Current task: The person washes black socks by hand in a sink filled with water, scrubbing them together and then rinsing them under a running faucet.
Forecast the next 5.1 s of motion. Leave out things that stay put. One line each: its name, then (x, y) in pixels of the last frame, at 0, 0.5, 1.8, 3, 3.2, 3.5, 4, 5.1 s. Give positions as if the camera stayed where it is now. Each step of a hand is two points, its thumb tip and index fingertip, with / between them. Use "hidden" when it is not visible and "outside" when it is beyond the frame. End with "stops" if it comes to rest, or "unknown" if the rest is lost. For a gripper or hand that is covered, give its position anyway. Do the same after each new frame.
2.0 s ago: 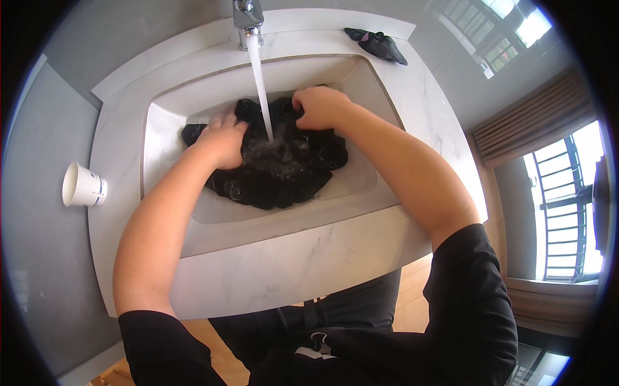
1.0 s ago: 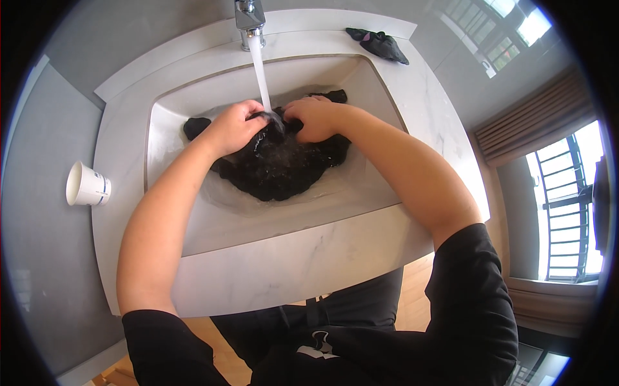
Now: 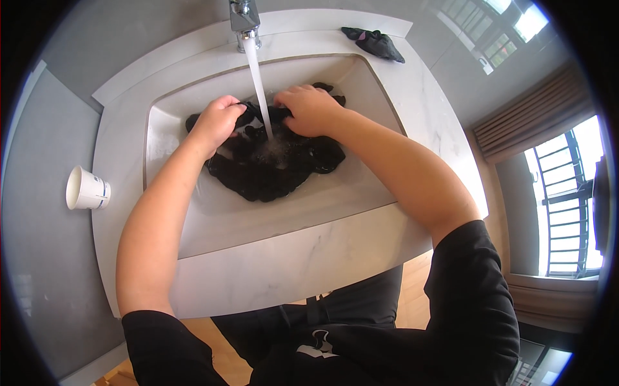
black sock: (261, 114) (251, 129) (274, 120) (250, 97) (245, 119) (265, 114) (257, 113) (261, 119)
left hand: (242, 108)/(244, 113) (241, 112)/(239, 116) (264, 137)/(263, 116) (235, 100)/(246, 96) (239, 90)/(259, 99) (254, 113)/(251, 112) (260, 113)/(254, 113) (257, 117)/(257, 108)
right hand: (287, 118)/(283, 106) (276, 137)/(280, 121) (282, 128)/(280, 118) (267, 106)/(266, 101) (241, 124)/(238, 118) (276, 104)/(288, 94) (272, 122)/(278, 120) (281, 123)/(278, 118)

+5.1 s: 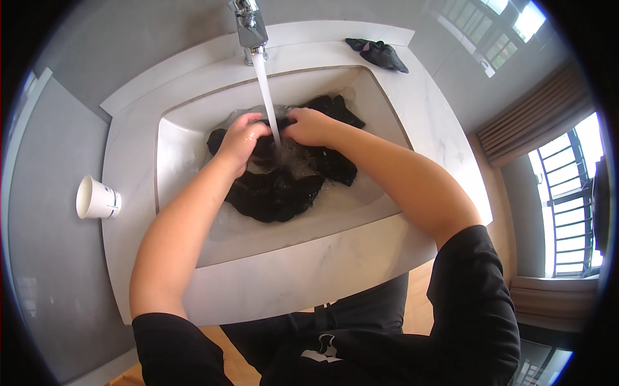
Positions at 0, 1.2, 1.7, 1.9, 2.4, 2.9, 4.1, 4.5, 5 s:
black sock: (271, 130) (259, 136) (267, 129) (268, 150) (261, 133) (268, 152) (265, 131) (264, 142) (272, 139)
left hand: (267, 129)/(267, 119) (253, 110)/(266, 120) (265, 134)/(254, 120) (255, 155)/(249, 135) (247, 105)/(268, 119) (268, 161)/(263, 147) (260, 128)/(270, 124) (263, 110)/(273, 123) (262, 153)/(259, 134)
right hand: (291, 134)/(288, 129) (258, 131)/(254, 132) (282, 137)/(281, 129) (290, 160)/(281, 150) (263, 131)/(265, 127) (287, 164)/(284, 161) (276, 134)/(276, 130) (281, 132)/(284, 126) (286, 136)/(287, 132)

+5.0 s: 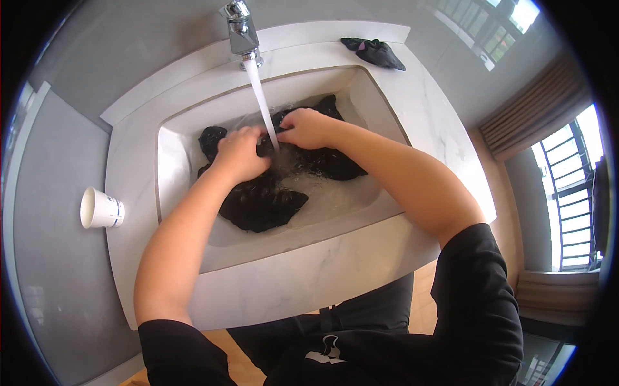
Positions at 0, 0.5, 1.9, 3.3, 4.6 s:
black sock: (271, 143) (281, 120) (265, 136) (267, 146) (270, 121)
left hand: (261, 157)/(258, 139) (270, 132)/(266, 124) (263, 129)/(257, 128) (259, 123)/(263, 125) (256, 113)/(259, 111)
right hand: (284, 140)/(286, 135) (282, 122)/(280, 113) (271, 129)/(278, 134) (276, 124)/(276, 122) (291, 79)/(308, 76)

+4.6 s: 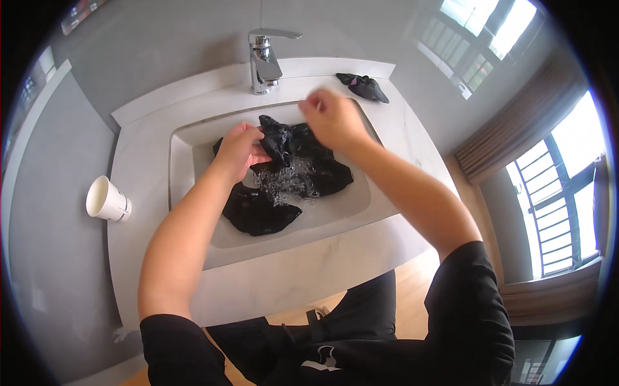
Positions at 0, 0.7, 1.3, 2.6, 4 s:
black sock: (275, 140) (282, 148) (286, 148) (277, 121) (279, 132)
left hand: (263, 132)/(265, 130) (266, 132)/(268, 124) (267, 127)/(269, 120) (243, 117)/(243, 117) (253, 139)/(253, 122)
right hand: (301, 105)/(313, 103) (286, 137)/(289, 129) (290, 127)/(294, 124) (308, 104)/(307, 105) (302, 133)/(311, 118)

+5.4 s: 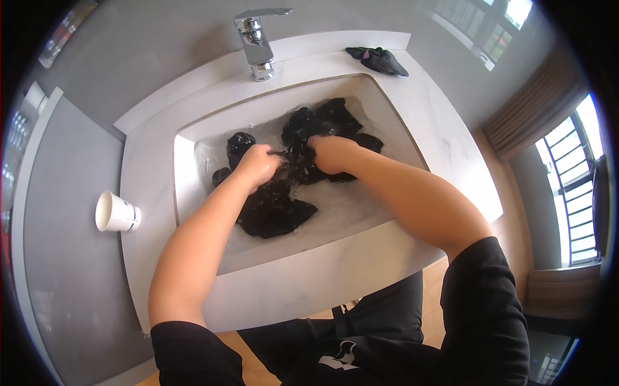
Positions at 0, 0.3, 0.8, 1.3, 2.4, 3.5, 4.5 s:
black sock: (298, 157) (262, 158) (280, 150) (273, 145) hidden (262, 121) (275, 133)
left hand: (278, 155)/(277, 156) (247, 124)/(284, 135) (275, 163)/(267, 144) (258, 123)/(279, 131) (248, 124)/(273, 133) (254, 122)/(257, 109) (266, 135)/(267, 127)
right hand: (317, 160)/(310, 147) (270, 168)/(268, 155) (299, 161)/(293, 149) (279, 146)/(273, 138) (247, 158)/(244, 140) (274, 117)/(281, 109) (281, 120)/(292, 111)

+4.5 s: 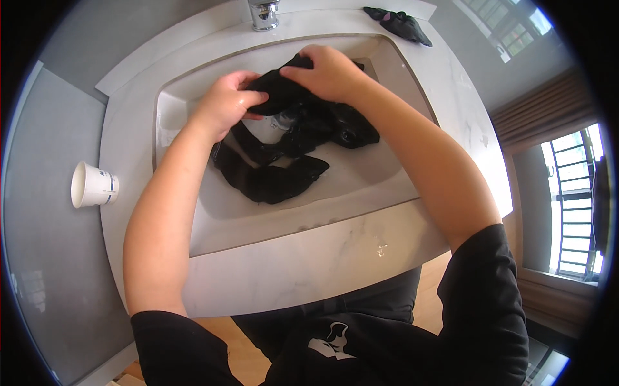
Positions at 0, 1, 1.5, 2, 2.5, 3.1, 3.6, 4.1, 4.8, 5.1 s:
black sock: (278, 90) (273, 108) (273, 99) (282, 94) (283, 121) (281, 111) (284, 99) (284, 97) (301, 100) (278, 105)
left hand: (267, 90)/(268, 83) (250, 81)/(270, 90) (248, 69)/(262, 83) (261, 90)/(267, 89) (272, 102)/(280, 104) (261, 86)/(272, 90) (268, 77)/(272, 85) (273, 71)/(272, 88) (283, 94)/(280, 86) (262, 88)/(263, 97)
right hand: (286, 76)/(299, 67) (260, 81)/(271, 97) (277, 66)/(289, 87) (285, 72)/(299, 77) (284, 108)/(295, 111) (283, 86)/(296, 92) (308, 92)/(307, 85) (282, 110)/(294, 91) (305, 90)/(317, 81) (296, 94)/(281, 91)

